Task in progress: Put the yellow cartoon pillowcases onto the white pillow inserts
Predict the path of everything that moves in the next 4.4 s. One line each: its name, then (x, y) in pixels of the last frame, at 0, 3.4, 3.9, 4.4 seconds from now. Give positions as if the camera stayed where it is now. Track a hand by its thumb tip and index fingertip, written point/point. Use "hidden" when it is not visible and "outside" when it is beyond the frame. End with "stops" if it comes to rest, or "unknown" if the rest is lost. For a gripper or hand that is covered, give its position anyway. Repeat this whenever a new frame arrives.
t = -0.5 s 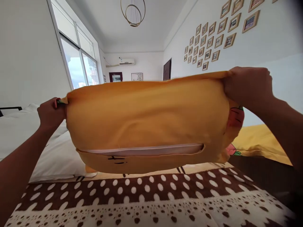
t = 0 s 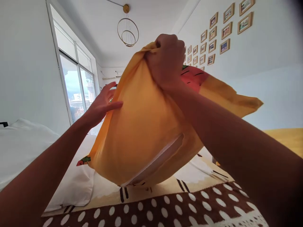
pillow in yellow cartoon pillowcase: (151, 126) hidden (125, 122) (126, 127)

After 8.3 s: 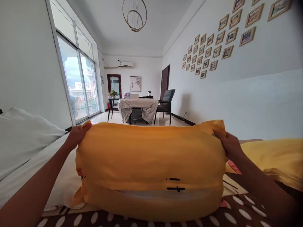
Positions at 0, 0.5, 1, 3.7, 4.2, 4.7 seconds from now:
pillow in yellow cartoon pillowcase: (151, 170) (158, 151) (171, 119) (120, 151) (122, 150) (117, 153)

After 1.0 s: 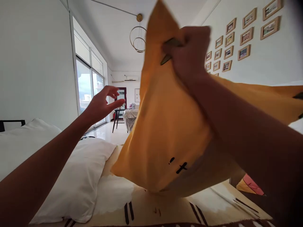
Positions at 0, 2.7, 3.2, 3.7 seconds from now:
pillow in yellow cartoon pillowcase: (175, 129) (132, 157) (133, 156) (129, 159)
left hand: (124, 103)/(119, 95) (84, 101)/(84, 103) (91, 77)/(84, 84) (110, 95)/(113, 96)
right hand: (166, 51)/(182, 53) (176, 94)/(159, 78) (176, 88)/(170, 87) (155, 97)/(154, 92)

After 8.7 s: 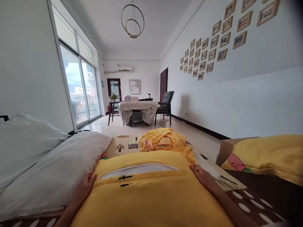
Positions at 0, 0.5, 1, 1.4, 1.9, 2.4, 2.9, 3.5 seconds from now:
pillow in yellow cartoon pillowcase: (147, 189) (143, 186) (140, 192) (142, 180) (146, 176) (142, 174) (147, 175) (146, 178)

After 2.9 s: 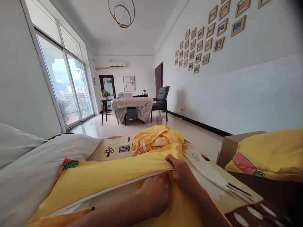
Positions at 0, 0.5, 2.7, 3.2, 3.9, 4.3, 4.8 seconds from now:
pillow in yellow cartoon pillowcase: (133, 195) (131, 199) (130, 196) (127, 195) (130, 198) (127, 200) (127, 210)
left hand: (163, 195)/(164, 190) (172, 184)/(174, 174) unknown
right hand: (172, 170)/(165, 166) (172, 170)/(164, 161) (174, 160)/(167, 153) (167, 162)/(162, 154) (172, 163)/(165, 156) (166, 163)/(162, 154) (176, 162)/(168, 154)

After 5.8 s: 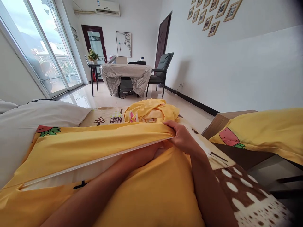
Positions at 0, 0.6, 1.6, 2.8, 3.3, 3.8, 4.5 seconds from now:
left hand: (166, 146)/(169, 141) (164, 141)/(170, 135) (162, 146)/(167, 144) (158, 142)/(163, 134) (156, 134)/(158, 127) (155, 133)/(158, 125) (158, 135)/(160, 127)
right hand: (164, 137)/(158, 126) (167, 134)/(161, 126) (168, 134)/(160, 125) (163, 134)/(159, 124) (162, 134)/(160, 127) (160, 134)/(157, 127) (161, 136)/(165, 141)

